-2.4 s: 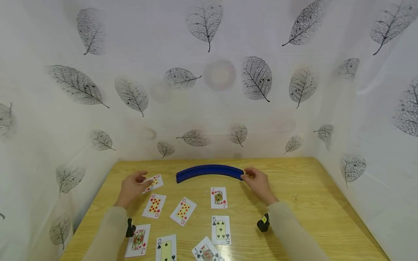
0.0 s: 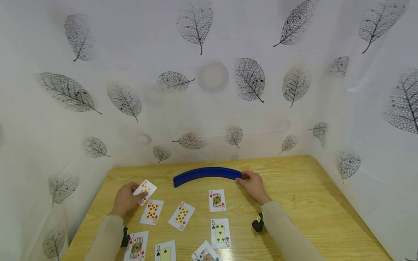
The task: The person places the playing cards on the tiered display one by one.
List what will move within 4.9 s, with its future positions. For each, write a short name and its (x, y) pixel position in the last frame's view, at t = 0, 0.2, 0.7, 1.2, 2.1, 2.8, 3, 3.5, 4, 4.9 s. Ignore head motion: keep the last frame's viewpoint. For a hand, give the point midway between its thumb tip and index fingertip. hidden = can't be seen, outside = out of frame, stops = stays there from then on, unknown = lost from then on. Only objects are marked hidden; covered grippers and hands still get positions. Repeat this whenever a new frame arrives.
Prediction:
eight of diamonds playing card: (145, 192) (143, 191) (143, 186) (152, 177) (172, 171) (191, 168) (195, 168) (204, 167) (210, 167) (222, 165)
left hand: (142, 191) (139, 188) (137, 184) (146, 176) (167, 170) (186, 169) (190, 169) (198, 167) (205, 166) (217, 164)

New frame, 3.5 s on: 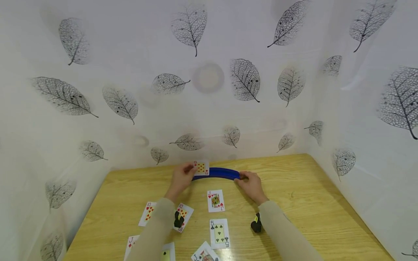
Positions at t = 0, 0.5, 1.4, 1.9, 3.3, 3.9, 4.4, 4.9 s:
eight of diamonds playing card: (201, 167) (208, 168) (219, 165) (226, 163) stops
left hand: (196, 168) (203, 167) (215, 165) (223, 164) stops

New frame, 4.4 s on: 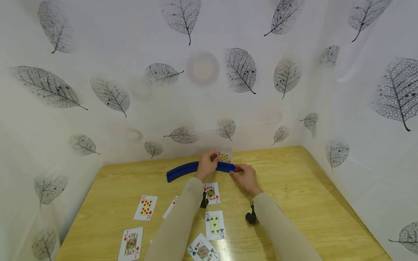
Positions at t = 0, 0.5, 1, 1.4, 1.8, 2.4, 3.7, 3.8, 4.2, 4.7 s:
left hand: (220, 158) (221, 157) (219, 156) (209, 155) (195, 154) (171, 162) (145, 193) (145, 195) (145, 203) (146, 205)

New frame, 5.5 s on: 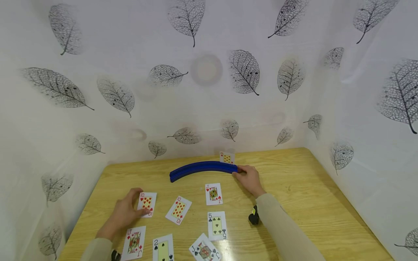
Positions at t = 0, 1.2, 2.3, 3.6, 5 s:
ten of hearts playing card: (147, 204) (150, 193) (172, 176) (202, 168) (222, 164)
left hand: (145, 201) (143, 189) (167, 173) (198, 166) (218, 161)

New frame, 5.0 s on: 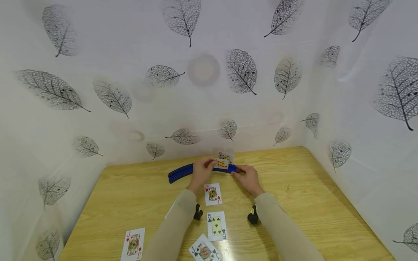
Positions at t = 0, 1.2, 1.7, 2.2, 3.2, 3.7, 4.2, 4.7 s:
left hand: (217, 161) (220, 162) (221, 163) (220, 163) (209, 163) (194, 171) (181, 181) (174, 194)

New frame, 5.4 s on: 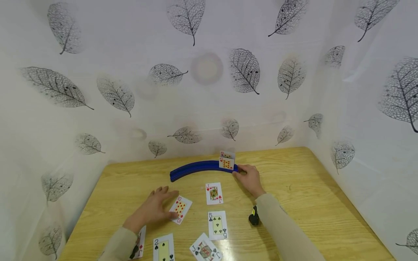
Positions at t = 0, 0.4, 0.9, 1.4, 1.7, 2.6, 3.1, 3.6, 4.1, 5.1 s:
ten of diamonds playing card: (180, 210) (180, 210) (179, 210) (179, 209) (177, 208) (177, 200) (181, 189) (187, 181) (194, 173) (205, 162)
left hand: (177, 203) (178, 205) (178, 205) (177, 205) (175, 203) (175, 196) (180, 188) (184, 182) (190, 175) (201, 162)

